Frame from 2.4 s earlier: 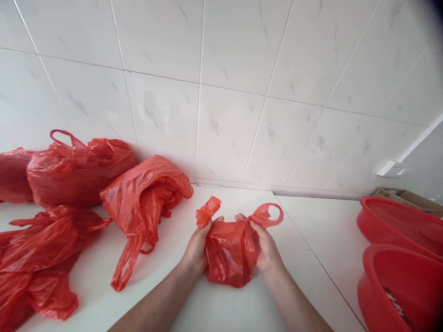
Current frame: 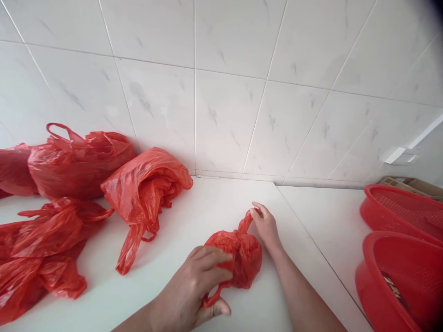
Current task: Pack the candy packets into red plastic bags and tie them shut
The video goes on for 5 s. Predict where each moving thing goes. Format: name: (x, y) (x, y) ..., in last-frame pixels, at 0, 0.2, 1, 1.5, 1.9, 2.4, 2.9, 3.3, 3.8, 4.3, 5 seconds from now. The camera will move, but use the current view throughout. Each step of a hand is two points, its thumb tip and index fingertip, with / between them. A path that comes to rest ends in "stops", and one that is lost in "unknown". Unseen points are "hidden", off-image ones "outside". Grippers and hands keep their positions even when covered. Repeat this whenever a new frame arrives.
red plastic bag: (237, 256) (246, 254) (28, 256) (9, 279) stops
red plastic bag: hidden hidden hidden hidden (217, 206) (227, 230) (221, 237) (213, 267) (231, 247) (235, 241) (236, 291)
bundle of red plastic bags: (147, 187) (147, 187) (147, 187) (147, 184) (151, 186) (139, 193) stops
left hand: (227, 305)/(239, 278) (250, 290)/(248, 233) (70, 242)/(57, 216) (137, 218)/(143, 185) (147, 205)/(151, 180) (215, 237)/(218, 210) (205, 225)/(204, 233) (188, 245)/(202, 246) (222, 246)/(215, 250) (207, 230)/(204, 239) (224, 247)/(236, 221)
right hand: (254, 210)/(252, 205) (254, 209)/(251, 209) (247, 216)/(246, 214) (152, 216)/(156, 197) (235, 217)/(233, 217) (248, 214)/(237, 217) (254, 229)/(244, 220) (276, 241)/(261, 243) (278, 256)/(278, 250) (257, 238)/(260, 244) (280, 230)/(283, 221)

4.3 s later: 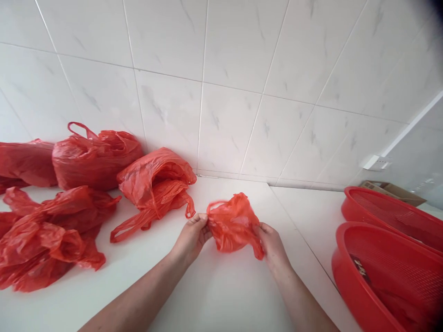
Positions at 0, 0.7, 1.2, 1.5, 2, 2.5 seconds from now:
red plastic bag: (233, 226) (234, 261) (241, 245) (243, 252) (239, 241) (235, 239)
left hand: (211, 215)/(208, 224) (225, 229)/(235, 208) (204, 216)/(209, 201) unknown
right hand: (252, 225)/(254, 230) (270, 214)/(272, 208) (260, 252)/(257, 243) (260, 265)/(250, 234) (247, 241)/(237, 221) (253, 247)/(246, 243)

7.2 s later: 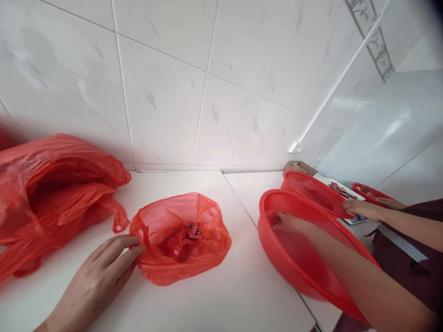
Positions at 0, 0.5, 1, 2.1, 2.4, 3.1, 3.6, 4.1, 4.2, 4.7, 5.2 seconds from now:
red plastic bag: (181, 240) (181, 238) (181, 238) (185, 242) (184, 241) (182, 247) (181, 246) (182, 246) (182, 245) (184, 207) (179, 212)
handful of red candy packets: (183, 240) (183, 240) (183, 240) (183, 240) (183, 240) (190, 239) (190, 238) (191, 237) (190, 236) hidden hidden
dark red candy packet: hidden hidden hidden (148, 234) (148, 234) (159, 238) (157, 237) (159, 233) (157, 233) hidden hidden
left hand: (131, 256)/(143, 252) (135, 256)/(145, 251) (133, 258)/(144, 253) (131, 257)/(144, 256) (131, 259)/(143, 256) (131, 251)/(126, 263) (128, 256)/(130, 261) (121, 258)/(110, 266) (129, 252)/(125, 253) (125, 140)/(117, 138) (121, 167)/(112, 147)

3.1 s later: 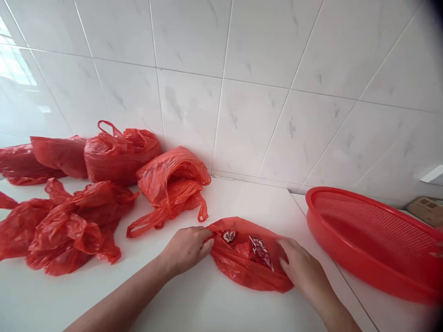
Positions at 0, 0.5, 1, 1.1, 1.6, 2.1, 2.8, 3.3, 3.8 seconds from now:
red plastic bag: (248, 255) (247, 254) (250, 254) (252, 254) (267, 217) (266, 221) (265, 245) (258, 241) (253, 241)
left hand: (211, 239)/(207, 247) (208, 241)/(210, 247) (209, 242)/(203, 244) (215, 239)/(213, 239) (237, 152)/(229, 150) (231, 172)/(227, 157) (260, 208)/(280, 203) (250, 206)/(254, 214) (249, 206)/(250, 212)
right hand: (288, 256)/(276, 249) (283, 251)/(280, 252) (290, 262)/(290, 263) (294, 259)/(294, 263) (322, 208)/(324, 204) (338, 196)/(330, 197) (263, 211)/(254, 215) (273, 197)/(258, 204) (263, 212)/(258, 197)

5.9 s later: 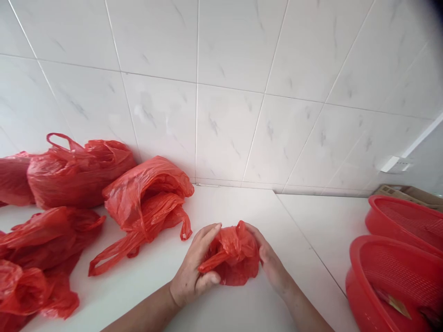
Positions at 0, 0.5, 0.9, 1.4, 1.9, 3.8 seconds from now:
red plastic bag: (234, 255) (241, 257) (246, 262) (237, 264) (175, 228) (6, 234)
left hand: (217, 283)/(220, 230) (221, 269)/(234, 257) (239, 303)/(240, 266) (239, 273)/(242, 252) (153, 226)/(165, 222) unknown
right hand: (263, 243)/(242, 226) (262, 225)/(259, 236) (264, 226)/(257, 231) (232, 255)/(231, 255) (242, 250)/(245, 234) (263, 226)/(262, 231)

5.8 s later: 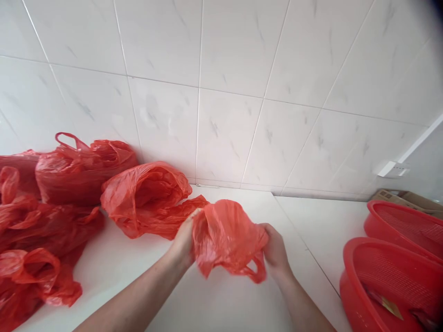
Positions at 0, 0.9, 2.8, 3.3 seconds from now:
red plastic bag: (228, 240) (243, 246) (221, 261) (229, 254)
left hand: (210, 213)/(215, 218) (224, 227)/(221, 201) (229, 279)/(239, 254) (224, 282)/(232, 272)
right hand: (254, 235)/(255, 232) (272, 224)/(275, 227) (257, 265)/(243, 260) (247, 260)/(239, 262)

